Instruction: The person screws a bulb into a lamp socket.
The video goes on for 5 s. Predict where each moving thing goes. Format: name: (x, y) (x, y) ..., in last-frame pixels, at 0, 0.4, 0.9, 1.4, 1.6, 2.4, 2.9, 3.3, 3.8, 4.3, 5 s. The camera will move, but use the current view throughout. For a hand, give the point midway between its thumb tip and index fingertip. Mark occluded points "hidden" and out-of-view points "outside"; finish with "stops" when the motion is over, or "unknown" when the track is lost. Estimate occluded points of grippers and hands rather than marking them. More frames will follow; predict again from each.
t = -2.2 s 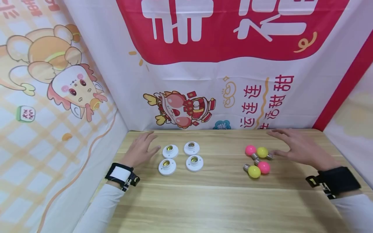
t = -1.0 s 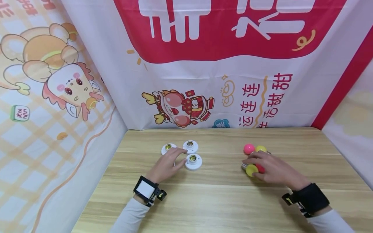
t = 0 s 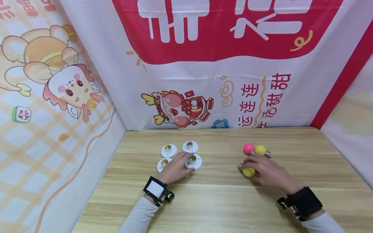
white round lamp socket: (194, 162) (193, 165) (193, 166) (195, 167) (196, 169) (198, 170) (202, 171) (207, 170) (212, 170) (215, 168) (217, 168)
yellow light bulb: (248, 171) (246, 171) (245, 170) (243, 168) (242, 167) (237, 162) (232, 159) (227, 156) (222, 156) stops
left hand: (192, 161) (193, 166) (192, 166) (194, 168) (195, 170) (197, 171) (202, 172) (206, 171) (211, 170) (214, 166) (217, 165)
right hand: (242, 172) (240, 173) (239, 172) (237, 168) (235, 169) (231, 164) (226, 159) (222, 157) (216, 158) stops

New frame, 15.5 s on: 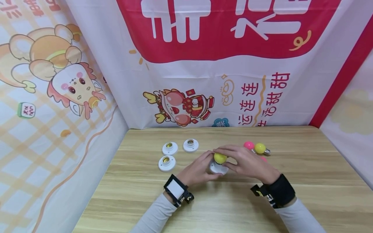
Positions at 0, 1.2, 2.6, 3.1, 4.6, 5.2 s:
white round lamp socket: (219, 168) (219, 166) (236, 167) (241, 170) (244, 171) (244, 171)
yellow light bulb: (220, 158) (220, 154) (237, 157) (242, 160) (246, 162) (246, 162)
left hand: (219, 164) (219, 163) (231, 164) (235, 167) (229, 168) (199, 157)
right hand: (216, 158) (214, 157) (232, 158) (237, 160) (246, 158) (253, 160)

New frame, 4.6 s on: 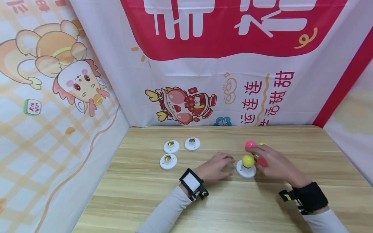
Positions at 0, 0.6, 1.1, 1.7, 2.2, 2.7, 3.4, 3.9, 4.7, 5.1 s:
white round lamp socket: (168, 161) (168, 161) (168, 161) (170, 161) (170, 162) (171, 162) (174, 159) (181, 158) (199, 155) (207, 156)
pink light bulb: (262, 161) (262, 161) (262, 161) (264, 161) (266, 162) (267, 161) (265, 154) (260, 149) (250, 144) (246, 145)
left hand: (230, 167) (201, 156) (179, 155) (171, 159) (170, 162) (171, 162) (174, 159) (181, 157) (198, 154) (207, 156)
right hand: (248, 157) (255, 160) (258, 162) (258, 162) (257, 162) (258, 160) (258, 154) (252, 150) (242, 145) (238, 146)

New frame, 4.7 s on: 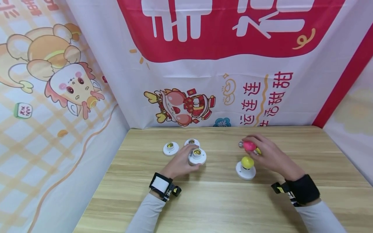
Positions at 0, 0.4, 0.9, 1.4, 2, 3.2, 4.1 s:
white round lamp socket: (198, 157) (206, 157) (214, 159) (222, 161) (224, 163) (225, 166) (225, 166)
pink light bulb: (249, 146) (245, 147) (240, 147) (234, 148) (228, 153) stops
left hand: (197, 156) (206, 157) (213, 159) (221, 161) (224, 161) stops
right hand: (241, 147) (237, 147) (234, 148) (228, 150) (223, 154) stops

